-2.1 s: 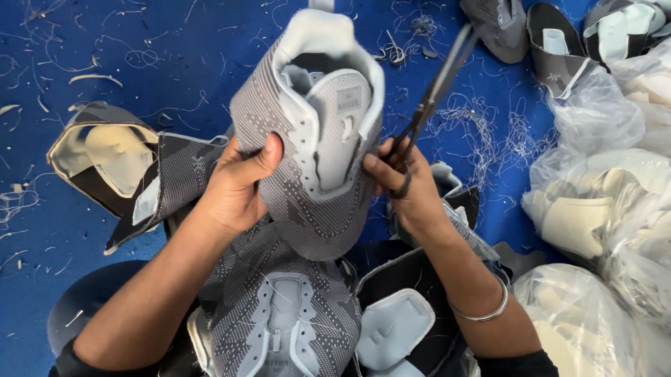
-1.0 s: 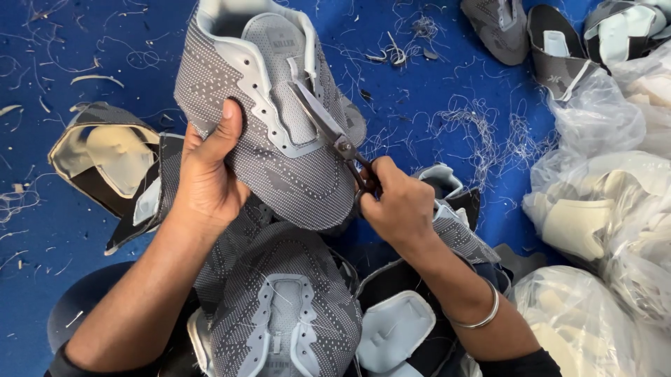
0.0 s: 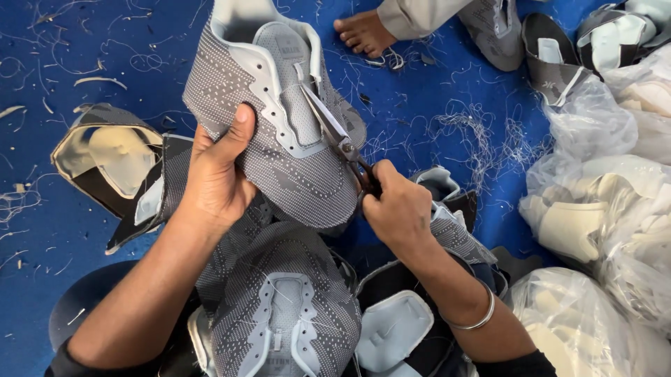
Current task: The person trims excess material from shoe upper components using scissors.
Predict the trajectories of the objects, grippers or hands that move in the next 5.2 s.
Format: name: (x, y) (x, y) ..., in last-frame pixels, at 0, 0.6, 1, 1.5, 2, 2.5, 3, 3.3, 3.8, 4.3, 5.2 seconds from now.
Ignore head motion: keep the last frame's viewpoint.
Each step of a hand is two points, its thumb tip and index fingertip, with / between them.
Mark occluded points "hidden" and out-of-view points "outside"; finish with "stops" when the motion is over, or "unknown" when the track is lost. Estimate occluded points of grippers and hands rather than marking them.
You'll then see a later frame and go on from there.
metal scissors: (345, 148) (408, 118) (431, 116) (384, 123) (349, 155) (349, 155) (347, 154) (347, 150) (347, 150) (372, 142) (471, 122)
grey knit shoe upper: (279, 115) (289, 120) (321, 167) (296, 146) (275, 112) (284, 121) (272, 115) (281, 117) (282, 120) (279, 122) (370, 133)
left hand: (244, 111)/(245, 92) (249, 115)/(255, 91) (288, 151)/(305, 132) (247, 118)/(276, 111) (224, 105)/(246, 90) (235, 115)/(256, 104) (220, 105)/(242, 88) (232, 110)/(257, 99) (228, 109)/(258, 98) (215, 103)/(250, 96) (317, 154)/(277, 101)
right hand: (368, 187)/(375, 180) (374, 162)/(378, 162) (371, 166)/(387, 156) (366, 160)/(373, 165) (348, 186)/(380, 189) (344, 183)/(379, 191) (346, 181)/(377, 182) (347, 178)/(378, 182) (344, 177)/(383, 177) (356, 186)/(373, 193) (401, 178)/(405, 152)

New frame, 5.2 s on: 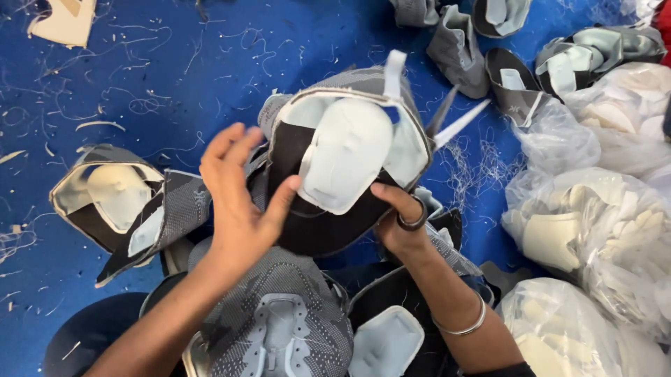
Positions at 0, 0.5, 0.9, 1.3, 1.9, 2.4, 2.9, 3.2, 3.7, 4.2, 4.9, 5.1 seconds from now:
metal scissors: (431, 141) (426, 142) (424, 141) (425, 141) (413, 143) (315, 179) (314, 180) (314, 184) (311, 187) (309, 189) (427, 147) (421, 148)
grey knit shoe upper: (344, 157) (339, 161) (337, 159) (339, 157) (327, 164) (229, 109) (237, 114) (238, 117) (244, 119) (249, 121) (313, 156) (309, 166)
left hand: (293, 177)/(254, 133) (321, 235)/(315, 169) (306, 203)/(314, 195) (317, 225)/(313, 179) (301, 200)/(300, 194) (234, 147)/(226, 149) (238, 149)/(229, 149) (235, 148)/(231, 149) (240, 149)/(233, 150) (244, 150)/(238, 156) (284, 176)/(266, 150) (274, 177)/(278, 176)
right hand: (375, 196)/(376, 172) (375, 188)/(362, 173) (367, 197)/(363, 183) (371, 191)/(364, 171) (364, 183)/(351, 157) (318, 212)/(348, 204) (323, 206)/(356, 208) (315, 213)/(356, 210) (312, 217)/(353, 212) (316, 219)/(349, 219) (362, 187)/(372, 163) (355, 188)/(366, 165)

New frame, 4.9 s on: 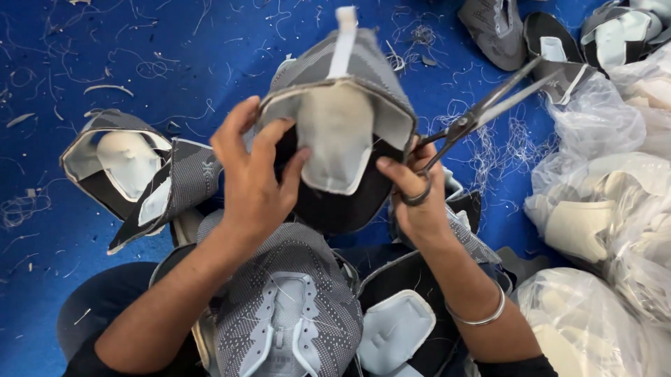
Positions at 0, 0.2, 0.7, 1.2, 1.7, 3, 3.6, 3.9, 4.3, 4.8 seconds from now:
metal scissors: (461, 126) (453, 127) (444, 122) (437, 127) (429, 128) (395, 118) (327, 162) (330, 162) (331, 157) (345, 152)
grey knit shoe upper: (335, 131) (330, 142) (327, 148) (320, 149) (315, 151) (294, 162) (274, 149) (277, 152) (282, 155) (268, 140)
left hand: (303, 151)/(287, 121) (294, 151)/(299, 151) (300, 150)/(294, 123) (320, 160)/(309, 131) (300, 147)/(296, 145) (271, 123)/(266, 127) (256, 117)/(253, 116) (258, 117)/(254, 117) (265, 118)/(260, 117) (242, 105)/(224, 93)
right hand: (385, 167)/(397, 141) (378, 168)/(391, 144) (379, 163)/(392, 148) (367, 170)/(386, 155) (362, 171)/(382, 157) (380, 167)/(372, 174) (353, 189)/(371, 184) (362, 186)/(374, 184) (343, 181)/(372, 182) (350, 193)/(360, 208)

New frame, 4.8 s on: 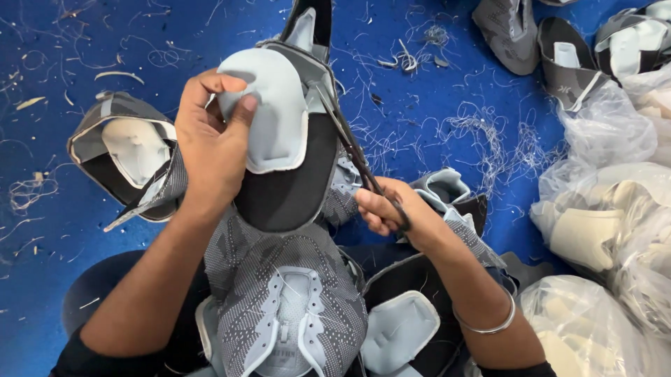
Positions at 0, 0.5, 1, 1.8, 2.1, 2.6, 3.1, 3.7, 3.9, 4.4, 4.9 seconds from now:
metal scissors: (354, 152) (347, 160) (364, 147) (372, 138) (370, 148) (371, 151) (386, 129) (417, 186) (369, 195) (444, 127) (428, 102)
grey knit shoe upper: (278, 136) (277, 134) (271, 142) (276, 147) (276, 149) (277, 154) (316, 162) (323, 109) (324, 142) (319, 120) (314, 122)
left hand: (253, 100)/(236, 87) (252, 98)/(241, 97) (246, 92)/(235, 82) (252, 92)/(243, 82) (256, 96)/(246, 87) (254, 98)/(245, 87) (290, 120)/(295, 111) (341, 189)/(340, 163) (315, 143)/(325, 140) (288, 150)/(299, 130) (284, 142)/(298, 130)
right hand: (358, 193)/(367, 208) (357, 200)/(364, 218) (382, 171)/(402, 164) (412, 160)/(412, 155) (394, 166)/(413, 151) (388, 165)/(417, 156) (361, 178)/(360, 169) (362, 204)/(387, 177) (344, 218)/(358, 180) (378, 168)/(397, 155) (389, 149)/(393, 145)

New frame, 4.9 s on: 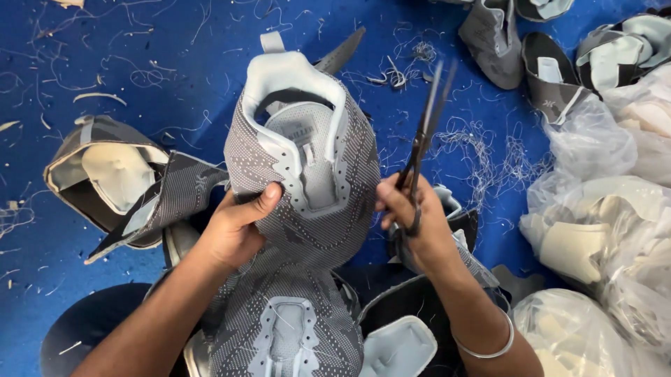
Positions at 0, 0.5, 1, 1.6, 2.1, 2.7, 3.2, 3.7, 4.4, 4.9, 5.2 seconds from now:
metal scissors: (420, 141) (365, 174) (333, 191) (332, 186) (362, 169) (396, 151) (441, 168) (456, 151) (448, 147) (380, 158) (532, 168)
grey knit shoe upper: (304, 162) (269, 139) (256, 130) (255, 131) (254, 132) (270, 156) (344, 155) (355, 169) (350, 174) (347, 267) (547, 20)
left hand: (272, 188)/(287, 169) (229, 161)/(246, 138) (234, 158)/(239, 134) (241, 161)/(244, 136) (226, 157)/(234, 133) (235, 185)/(256, 153) (351, 315)/(367, 241) (296, 204)/(282, 164) (279, 183)/(287, 166) (195, 146)/(221, 147) (216, 148)/(224, 143)
right hand: (382, 190)/(385, 183) (366, 235)/(364, 222) (348, 240)/(352, 246) (340, 239)/(348, 241) (361, 240)/(367, 229) (376, 205)/(390, 209) (377, 232)/(363, 174) (405, 208)/(394, 177) (394, 197)/(380, 167) (384, 211)/(362, 195) (565, 154)/(530, 123)

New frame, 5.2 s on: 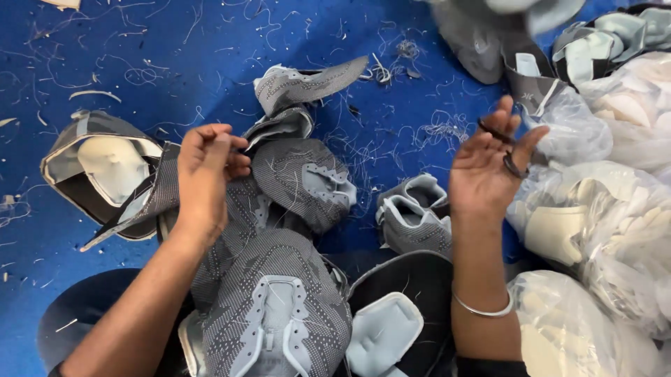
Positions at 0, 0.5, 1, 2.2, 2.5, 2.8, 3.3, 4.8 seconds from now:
metal scissors: (508, 147) (448, 122) (453, 116) (416, 138) (437, 130) (362, 145) (327, 159) (315, 169)
grey knit shoe upper: (304, 183) (306, 183) (292, 177) (321, 156) (338, 123) (278, 140) (232, 104) (239, 107)
left hand: (218, 136)/(225, 132) (269, 201)/(290, 169) (220, 139)/(227, 128) (325, 219)/(329, 192) (261, 151)/(277, 143) (251, 144)/(265, 138) (220, 130)/(225, 113) (235, 134)/(238, 119)
right hand: (536, 133)/(505, 106) (416, 139)/(407, 146) (403, 144)/(393, 146) (362, 177)/(359, 150) (377, 180)/(373, 153) (351, 180)/(350, 169) (335, 201)/(366, 192) (318, 203)/(361, 199)

